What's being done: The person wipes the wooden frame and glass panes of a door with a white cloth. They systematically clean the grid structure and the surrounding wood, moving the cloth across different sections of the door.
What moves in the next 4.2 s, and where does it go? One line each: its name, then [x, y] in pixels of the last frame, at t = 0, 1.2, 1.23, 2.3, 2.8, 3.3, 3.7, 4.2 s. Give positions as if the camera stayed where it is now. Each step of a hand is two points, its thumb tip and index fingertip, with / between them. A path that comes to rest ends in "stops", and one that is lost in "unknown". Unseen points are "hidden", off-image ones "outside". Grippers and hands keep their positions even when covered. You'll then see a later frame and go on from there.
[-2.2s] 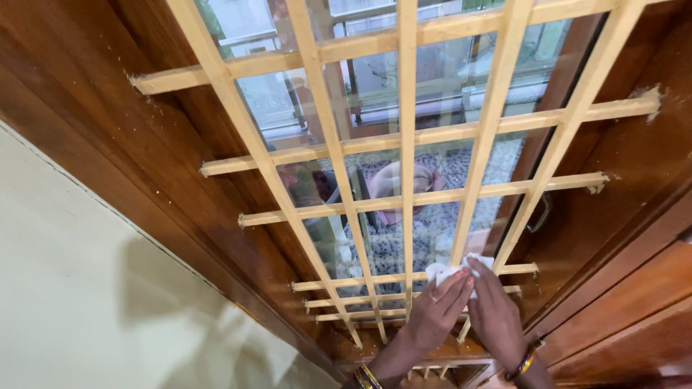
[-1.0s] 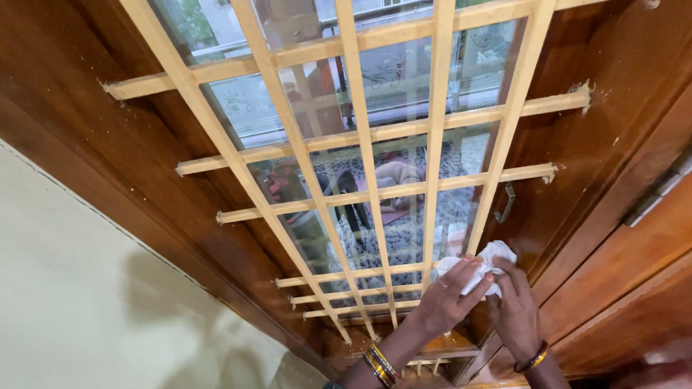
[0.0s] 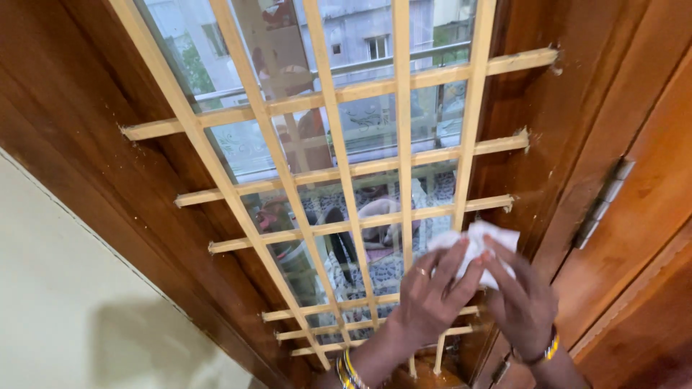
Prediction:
white cloth: [476, 251] [448, 207] [451, 207] [381, 222] [330, 228] [285, 232] [288, 237] [236, 241]
left hand: [468, 267]/[472, 253] [446, 231]/[443, 223] [441, 231]/[440, 222] [377, 236]/[376, 224] [327, 245]/[325, 236] [276, 249]/[273, 241] [270, 263]/[267, 258] [230, 275]/[223, 262]
right hand: [500, 275]/[489, 249] [460, 248]/[451, 215] [454, 245]/[445, 212] [396, 244]/[381, 216] [347, 251]/[329, 228] [296, 259]/[280, 240] [295, 265]/[279, 255] [243, 283]/[225, 256]

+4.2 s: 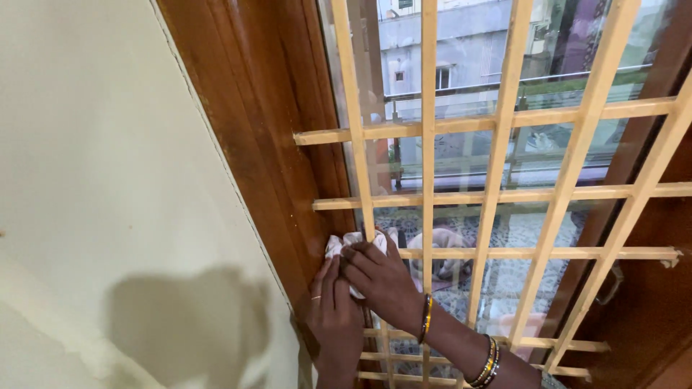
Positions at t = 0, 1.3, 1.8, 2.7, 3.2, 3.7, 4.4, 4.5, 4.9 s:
white cloth: [355, 252] [390, 181] [395, 199] [510, 193] [570, 200] [615, 195] [685, 176] outside outside
left hand: [345, 284]/[342, 271] [376, 226]/[375, 229] [383, 230]/[389, 199] [471, 229]/[486, 204] [529, 232]/[550, 200] [582, 235]/[607, 203] [662, 233]/[689, 213] [659, 238]/[690, 219] outside
right hand: [354, 294]/[344, 265] [392, 221]/[382, 203] [421, 239]/[400, 207] [532, 237]/[510, 210] [588, 235]/[563, 206] [600, 236]/[600, 209] [682, 225]/[682, 192] outside/[686, 200] outside

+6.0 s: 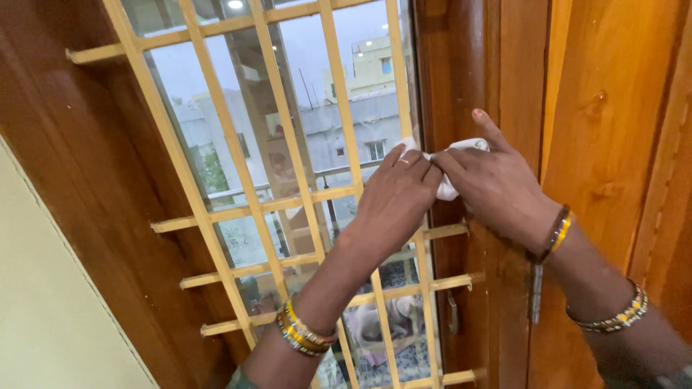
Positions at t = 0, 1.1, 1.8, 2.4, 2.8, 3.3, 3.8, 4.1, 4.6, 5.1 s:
white cloth: [444, 162] [377, 168] [327, 165] [274, 183] [215, 180] [143, 192] [168, 196] [160, 200] [129, 135] [128, 35]
left hand: [422, 185]/[432, 170] [360, 203]/[371, 179] [317, 200]/[324, 181] [268, 211]/[272, 195] [213, 210]/[216, 189] [165, 222]/[161, 200] [169, 234]/[167, 212] [167, 227]/[149, 197] [123, 161]/[110, 131] [131, 88]/[102, 20]
right hand: [461, 174]/[447, 164] [398, 194]/[376, 167] [354, 198]/[329, 170] [301, 203]/[276, 185] [244, 203]/[219, 180] [188, 216]/[161, 194] [181, 231]/[164, 208] [194, 250]/[141, 201] [190, 151]/[124, 122] [177, 80]/[116, 28]

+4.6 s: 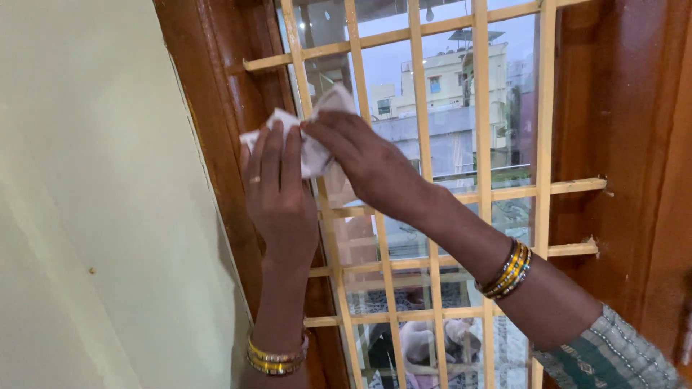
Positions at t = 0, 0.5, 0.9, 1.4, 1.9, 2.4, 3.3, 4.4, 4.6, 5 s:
white cloth: [303, 135] [298, 51] [304, 114] [333, 199] [359, 184] [351, 71] [387, 174] [424, 181] [428, 190] [487, 14]
left hand: [291, 158]/[291, 132] [288, 97]/[282, 39] [308, 143]/[297, 93] [324, 221]/[319, 196] [362, 242]/[356, 194] [345, 106]/[345, 61] [390, 203]/[383, 158] [430, 210]/[421, 177] [433, 224]/[429, 185] [491, 69]/[486, 11]
right hand: [345, 153]/[307, 124] [326, 91]/[294, 45] [318, 149]/[303, 97] [338, 249]/[324, 206] [383, 217]/[364, 190] [367, 97]/[352, 60] [409, 197]/[387, 162] [445, 211]/[428, 177] [451, 222]/[434, 186] [516, 53]/[501, 8]

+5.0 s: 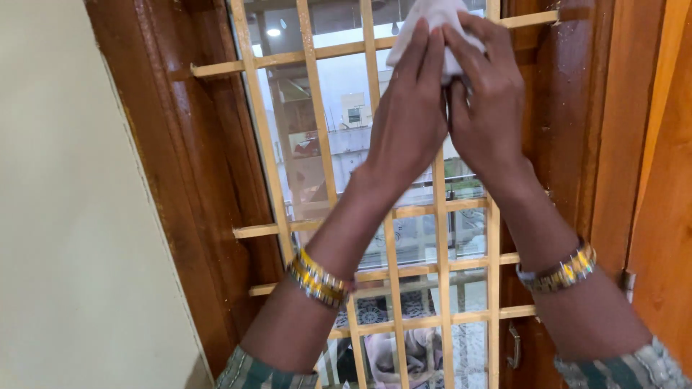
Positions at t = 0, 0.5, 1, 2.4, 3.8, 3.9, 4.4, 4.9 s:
white cloth: [435, 35] [427, 87] [444, 184] [519, 188] [402, 213] [377, 200] [309, 200] [262, 208]
left hand: [441, 86]/[434, 32] [439, 128]/[433, 88] [441, 215]/[448, 178] [520, 226]/[524, 200] [398, 252]/[395, 256] [373, 244]/[373, 241] [304, 240]/[302, 240] [259, 248]/[256, 236]
right hand: [462, 73]/[446, 30] [454, 129]/[436, 87] [468, 208]/[452, 175] [523, 228]/[528, 195] [426, 256]/[409, 226] [400, 249]/[380, 218] [322, 251]/[310, 219] [273, 254]/[255, 224]

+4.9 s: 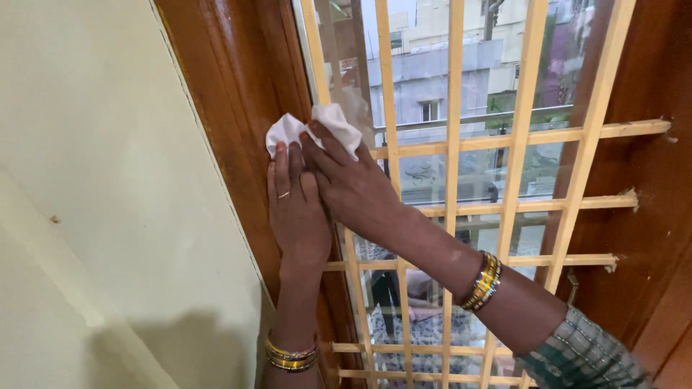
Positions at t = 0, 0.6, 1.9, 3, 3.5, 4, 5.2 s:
white cloth: [314, 135] [328, 190] [397, 204] [539, 187] [599, 178] [573, 227] [578, 228]
left hand: [311, 178]/[307, 166] [327, 227]/[319, 211] [398, 232]/[397, 234] [527, 239]/[531, 230] [600, 232]/[600, 222] [579, 284]/[586, 274] [575, 253]/[590, 235]
right hand: [325, 185]/[306, 152] [339, 235]/[323, 209] [419, 244]/[409, 216] [536, 233]/[542, 204] [590, 224]/[609, 188] [578, 288]/[582, 254] [584, 264]/[577, 223]

